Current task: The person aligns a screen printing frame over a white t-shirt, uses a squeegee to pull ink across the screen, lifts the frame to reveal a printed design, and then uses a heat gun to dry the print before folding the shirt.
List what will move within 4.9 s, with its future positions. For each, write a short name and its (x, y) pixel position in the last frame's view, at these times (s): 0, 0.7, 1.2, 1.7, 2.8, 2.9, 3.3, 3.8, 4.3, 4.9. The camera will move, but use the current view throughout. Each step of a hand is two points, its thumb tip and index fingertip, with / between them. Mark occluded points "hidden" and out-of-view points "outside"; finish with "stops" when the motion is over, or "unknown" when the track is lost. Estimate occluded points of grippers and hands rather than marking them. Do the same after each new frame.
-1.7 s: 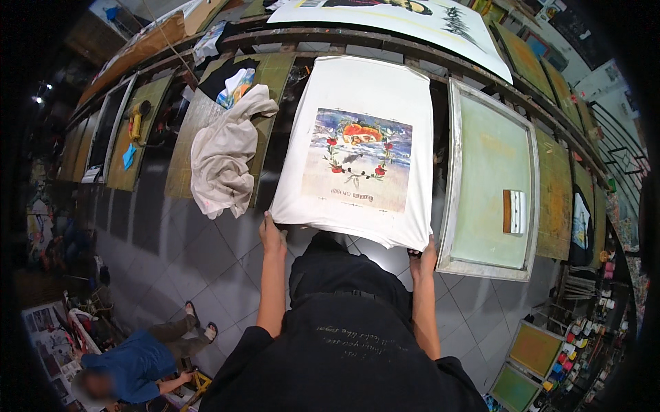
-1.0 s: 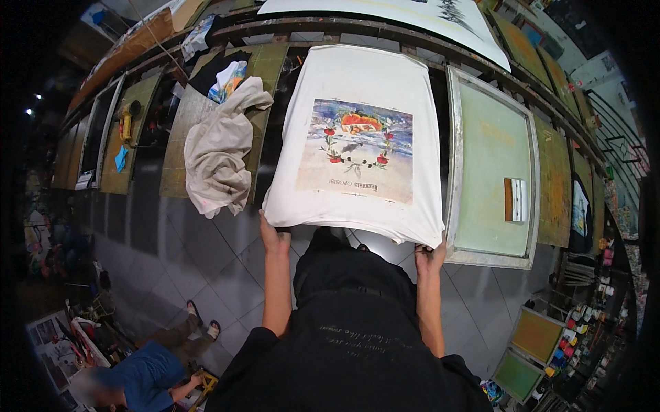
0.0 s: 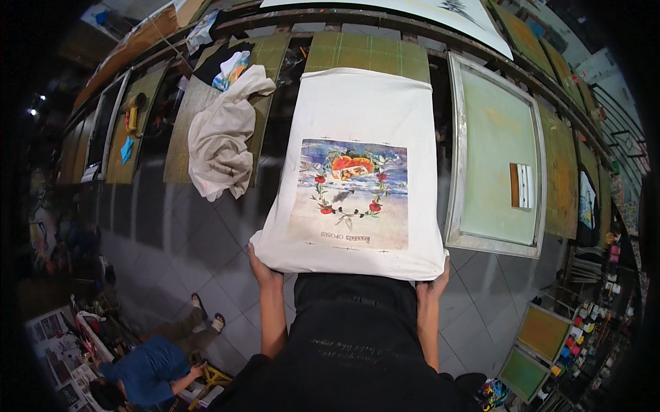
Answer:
white printed t-shirt: (354, 173) (355, 222) (330, 269) (297, 335) (254, 337) (253, 325) (244, 298) (243, 288) (229, 280) (179, 268)
left hand: (248, 244)/(260, 232) (242, 289)/(257, 275) (241, 316)/(236, 306) (188, 354)/(183, 342) (166, 341)/(170, 340) (167, 339)/(171, 340) (164, 332)/(169, 338) (167, 329)/(176, 340) (160, 321)/(169, 331) (131, 290)/(136, 296)
right hand: (448, 255)/(436, 244) (455, 289)/(442, 277) (452, 322)/(440, 307) (480, 377)/(473, 348) (421, 299)/(433, 266) (417, 275)/(430, 247) (388, 224)/(403, 194) (368, 200)/(375, 177) (345, 191)/(357, 168) (269, 213)/(283, 190)

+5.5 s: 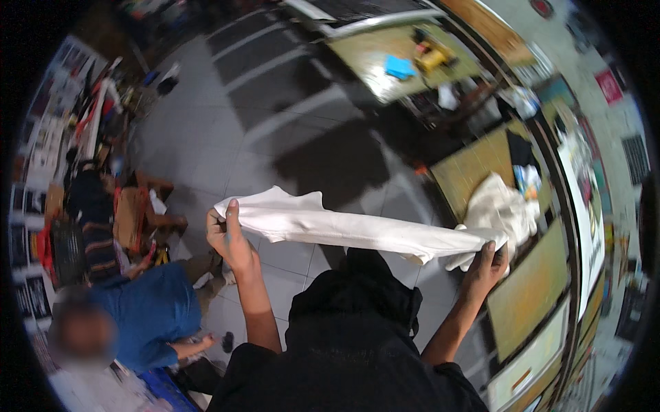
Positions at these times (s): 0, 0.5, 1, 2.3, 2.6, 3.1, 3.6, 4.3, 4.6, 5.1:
white printed t-shirt: (359, 231) (247, 126) (188, 89) (160, 55) (157, 56) (148, 61) (135, 64) (136, 51) (137, 46) (137, 41)
left hand: (232, 201)/(232, 210) (153, 178)/(155, 185) (133, 154)/(134, 159) (123, 103)/(124, 103) (122, 99)/(123, 99) (119, 106)/(120, 107) (114, 105)/(113, 107) (115, 81)/(116, 82) (118, 74)/(119, 75) (122, 68)/(122, 69)
right hand: (490, 242)/(492, 231) (349, 69)/(357, 64) (252, 30)/(254, 29) (193, 16)/(199, 16) (189, 19)/(196, 18) (171, 25)/(178, 23) (157, 26)/(159, 27) (152, 28)/(154, 28) (151, 25)/(152, 26) (150, 19)/(152, 20)

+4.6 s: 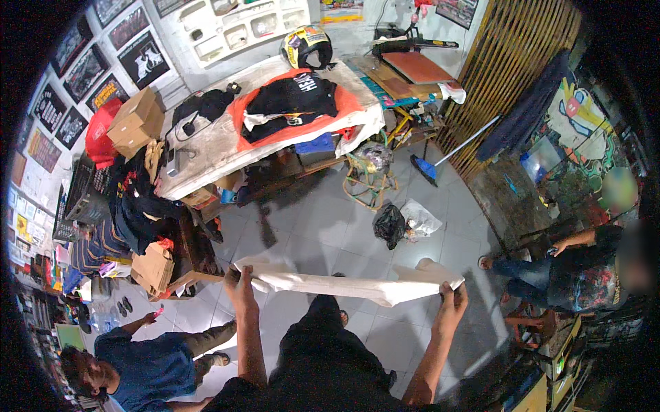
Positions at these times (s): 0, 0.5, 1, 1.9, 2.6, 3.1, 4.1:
white printed t-shirt: (349, 286) (413, 233) (455, 188) (490, 150) (483, 111) (463, 90) (440, 83)
left hand: (247, 266)/(246, 267) (321, 215)/(320, 216) (379, 177)/(375, 179) (442, 152)/(440, 156) (432, 99)/(431, 101) (421, 80)/(417, 83) (397, 69)/(394, 72)
right hand: (445, 285)/(450, 276) (493, 237)/(493, 234) (517, 196)/(517, 195) (523, 145)/(522, 145) (508, 106)/(509, 108) (485, 77)/(482, 80) (461, 67)/(462, 73)

